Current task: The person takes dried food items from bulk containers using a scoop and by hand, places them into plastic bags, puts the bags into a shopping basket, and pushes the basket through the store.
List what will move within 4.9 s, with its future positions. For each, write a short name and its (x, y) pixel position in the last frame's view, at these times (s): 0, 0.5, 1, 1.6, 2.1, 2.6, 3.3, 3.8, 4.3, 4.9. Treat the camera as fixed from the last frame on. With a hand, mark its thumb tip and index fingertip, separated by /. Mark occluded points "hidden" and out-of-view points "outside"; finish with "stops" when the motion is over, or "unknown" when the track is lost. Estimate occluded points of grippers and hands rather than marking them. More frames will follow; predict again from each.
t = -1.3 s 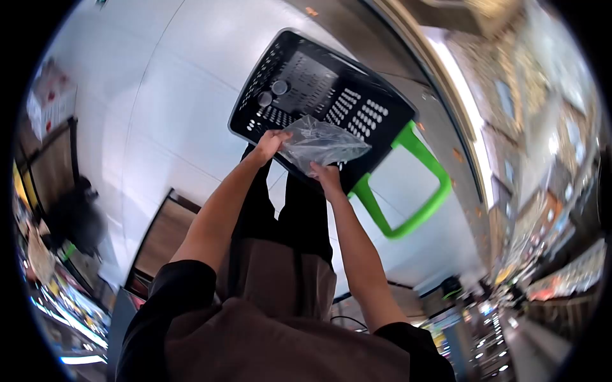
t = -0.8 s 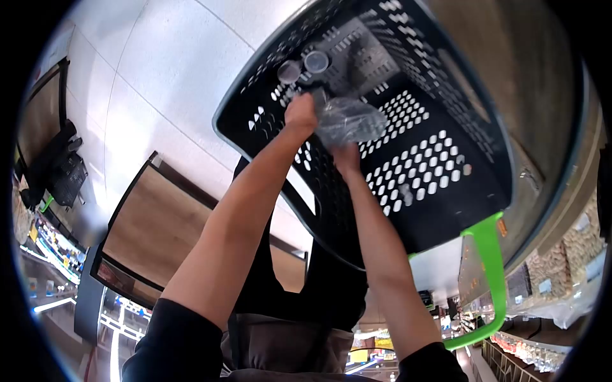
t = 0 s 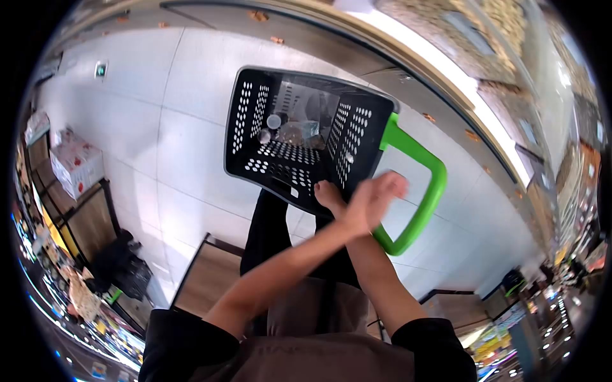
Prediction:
black shopping basket with green handle: (308, 137) (313, 159) (318, 227) (340, 258) (370, 264) (424, 248) (494, 238) (508, 245) (509, 253) (522, 253)
clear plastic bag of dried food: (301, 133) (314, 159) (309, 234) (318, 261) (359, 253) (413, 232) (486, 224) (504, 236) (504, 245) (520, 243)
left hand: (403, 188)/(402, 186) (407, 239)/(409, 221) (331, 306)/(338, 294) (286, 285)/(299, 283) (284, 279)/(296, 271) (328, 261)/(328, 252) (449, 230)/(452, 222) (493, 232)/(493, 227) (501, 234)/(502, 230) (509, 246)/(510, 243)
right hand: (316, 186)/(319, 190) (309, 208)/(313, 211) (279, 260)/(288, 254) (308, 308)/(340, 317) (288, 280)/(296, 274) (326, 266)/(329, 261) (444, 241)/(440, 241) (488, 242)/(482, 242) (497, 250)/(494, 249) (507, 253)/(503, 253)

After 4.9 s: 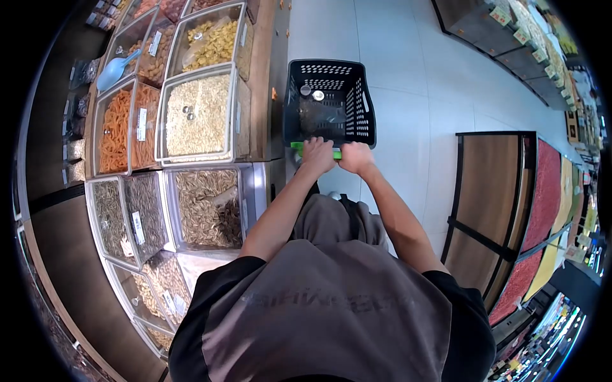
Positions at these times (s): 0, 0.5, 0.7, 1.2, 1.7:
black shopping basket with green handle: (330, 105) (321, 65) (323, 51) (331, 25) (326, 13)
clear plastic bag of dried food: (319, 117) (308, 74) (311, 60) (326, 35) (323, 19)
left hand: (332, 163)/(330, 145) (327, 112)/(327, 82) unknown
right hand: (343, 160)/(347, 157) (334, 111)/(337, 88) (335, 95)/(337, 70) (341, 59)/(342, 57) (340, 45)/(341, 46)

